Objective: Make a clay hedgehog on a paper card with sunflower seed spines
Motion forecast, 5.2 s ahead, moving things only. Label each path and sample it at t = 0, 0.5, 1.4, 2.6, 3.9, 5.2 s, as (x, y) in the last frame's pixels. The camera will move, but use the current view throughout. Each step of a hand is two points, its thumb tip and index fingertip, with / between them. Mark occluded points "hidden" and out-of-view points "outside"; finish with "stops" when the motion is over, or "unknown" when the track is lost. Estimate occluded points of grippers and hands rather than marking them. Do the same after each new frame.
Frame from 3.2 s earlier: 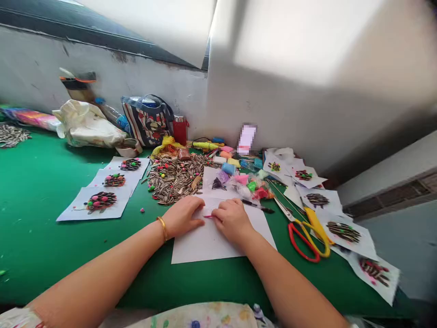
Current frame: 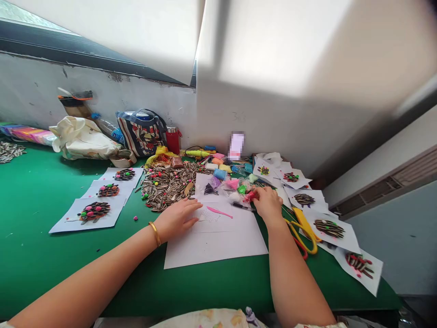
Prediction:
small bag of red clay: (251, 195) (250, 188) (233, 197) (238, 193) (232, 189) (232, 189)
small bag of black clay: (209, 190) (209, 190) (209, 190) (206, 187) (212, 208) (208, 211)
left hand: (197, 218)/(204, 207) (197, 198)/(200, 197) (202, 230)/(209, 208) (200, 193)/(204, 182) (204, 210)/(211, 212) (206, 209)/(203, 214)
right hand: (256, 198)/(254, 195) (252, 191)/(252, 190) (239, 200)/(239, 201) (244, 198)/(240, 192) (209, 213)/(208, 204) (208, 218)/(201, 200)

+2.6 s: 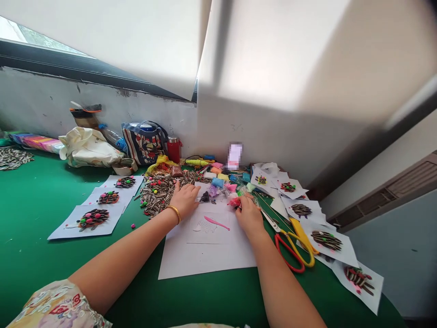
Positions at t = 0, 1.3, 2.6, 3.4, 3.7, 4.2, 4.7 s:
small bag of red clay: (235, 202) (222, 196) stops
small bag of black clay: (204, 196) (208, 217) stops
left hand: (198, 201)/(202, 190) (201, 219)/(207, 221) (202, 218)/(200, 223) (201, 216)/(201, 219) (202, 217)/(202, 220) (203, 218)/(202, 220) (200, 214)/(203, 216)
right hand: (241, 208)/(237, 201) (206, 222)/(205, 213) (204, 227)/(198, 209) (208, 222)/(200, 211) stops

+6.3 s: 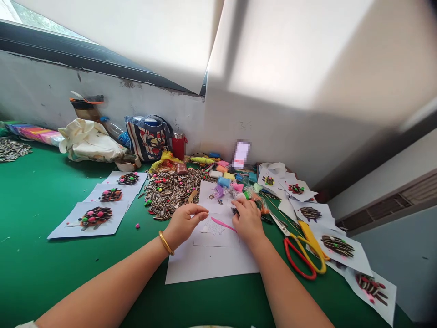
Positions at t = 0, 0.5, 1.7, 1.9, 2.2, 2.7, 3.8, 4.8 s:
tiny black clay ball: (208, 213) (211, 219) (212, 217) (210, 218) (212, 218) (212, 218) hidden (208, 225)
left hand: (207, 213)/(207, 214) (212, 221)/(210, 225) (212, 218)/(211, 222) (211, 218)/(206, 226) (211, 219)/(209, 224) (211, 219)/(211, 224) (204, 226)/(207, 228) (210, 225)/(208, 231)
right hand: (239, 214)/(232, 203) (213, 226)/(210, 219) (215, 225)/(211, 218) (215, 226)/(210, 220) (215, 225)/(211, 218) (216, 224)/(211, 218) (215, 225)/(210, 221) (208, 229)/(207, 227)

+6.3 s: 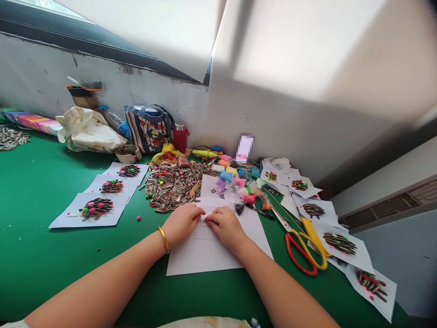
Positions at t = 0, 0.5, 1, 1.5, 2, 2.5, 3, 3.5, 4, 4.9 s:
small bag of red clay: (249, 199) (249, 199) (249, 199) (249, 199) (249, 199) (248, 198) (249, 198) (251, 195) (214, 212) (214, 214)
right hand: (207, 222)/(204, 222) (211, 221)/(206, 221) (211, 222)/(205, 222) (209, 222)/(206, 222) (212, 218)/(208, 218) (256, 195)/(252, 194) (259, 195)/(253, 187) (254, 197)/(251, 193) (216, 217)/(210, 211) (215, 216)/(211, 213)

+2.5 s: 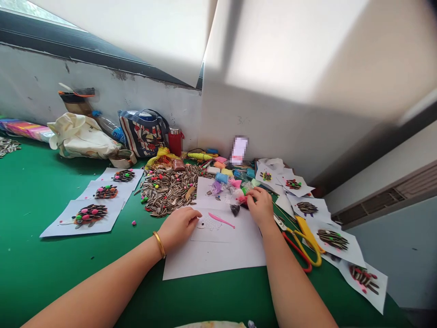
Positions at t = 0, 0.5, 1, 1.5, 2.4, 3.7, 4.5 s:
small bag of red clay: (244, 199) (245, 199) (246, 196) (209, 214) (209, 216) (211, 215) (244, 198)
left hand: (197, 219)/(202, 218) (198, 219)/(202, 219) (200, 219)/(203, 220) (200, 214)/(203, 216) (200, 214)/(202, 216) (202, 216)/(206, 214) (198, 209)/(201, 206)
right hand: (251, 196)/(248, 195) (255, 196)/(249, 188) (249, 198)/(246, 194) (212, 219)/(206, 214) (210, 218)/(207, 215) (213, 217)/(209, 216) (243, 199)/(241, 198)

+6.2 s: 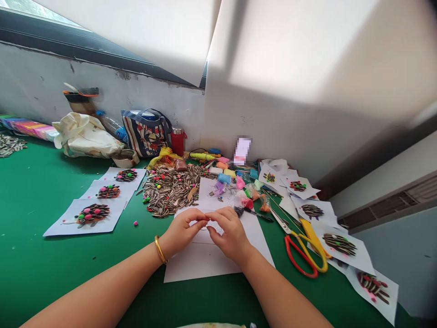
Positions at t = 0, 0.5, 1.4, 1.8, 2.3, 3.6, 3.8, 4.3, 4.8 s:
tiny red clay ball: (207, 218) (207, 217) (206, 218) (205, 215) (205, 215) (203, 213) (200, 211) hidden hidden
left hand: (207, 221)/(209, 223) (207, 219)/(209, 221) (205, 220)/(204, 222) (204, 217)/(204, 218) (203, 216)/(204, 221) (201, 215)/(203, 216) (198, 213)/(202, 209) (195, 223)/(198, 225) (200, 225)/(201, 228)

